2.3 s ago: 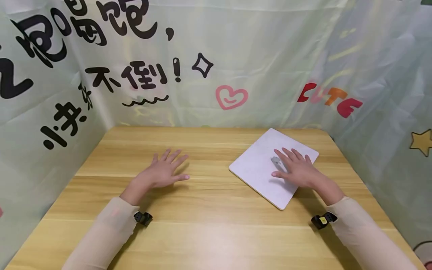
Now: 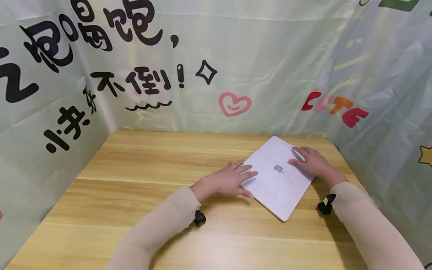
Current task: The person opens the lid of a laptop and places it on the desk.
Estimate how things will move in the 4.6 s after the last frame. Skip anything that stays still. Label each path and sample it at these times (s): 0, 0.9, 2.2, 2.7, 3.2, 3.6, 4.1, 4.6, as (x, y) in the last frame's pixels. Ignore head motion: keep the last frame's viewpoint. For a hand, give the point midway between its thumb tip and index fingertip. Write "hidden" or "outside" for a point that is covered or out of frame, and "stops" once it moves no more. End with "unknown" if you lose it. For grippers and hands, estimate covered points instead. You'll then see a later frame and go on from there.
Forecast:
silver laptop: (277, 175) (277, 176) (268, 181) (261, 182) (257, 184) (255, 184) (252, 184) (248, 186)
left hand: (260, 185) (265, 193) (249, 193) (240, 192) (233, 193) (241, 199) (247, 210) (239, 211)
right hand: (296, 155) (296, 157) (293, 169) (292, 179) (294, 187) (292, 188) (287, 189) (284, 193)

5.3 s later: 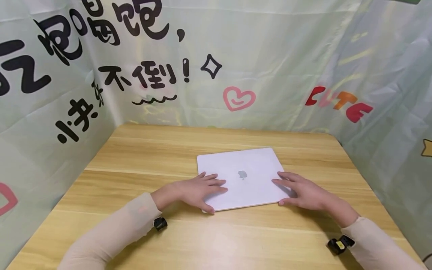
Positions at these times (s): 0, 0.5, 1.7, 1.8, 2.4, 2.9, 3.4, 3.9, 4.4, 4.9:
silver laptop: (242, 178) (233, 179) stops
left hand: (225, 202) (211, 198) (205, 196) (204, 193) (196, 185) (193, 185) (192, 189) unknown
right hand: (281, 192) (272, 198) (265, 198) (261, 197) (240, 193) (232, 197) (230, 204) (230, 202) (230, 203) (230, 197)

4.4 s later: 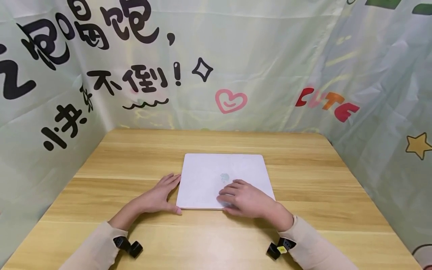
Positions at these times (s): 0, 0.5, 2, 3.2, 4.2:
right hand: (224, 205) (224, 199) (227, 178) (229, 166) (230, 160)

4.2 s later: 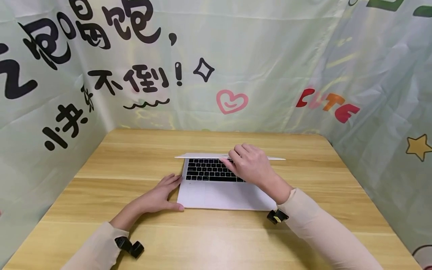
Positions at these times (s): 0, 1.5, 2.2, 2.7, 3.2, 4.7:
silver laptop: (227, 180) (227, 174) (227, 170) (228, 168) (227, 166) (227, 161)
right hand: (232, 160) (234, 143) (234, 135) (234, 132) (234, 127) (232, 108)

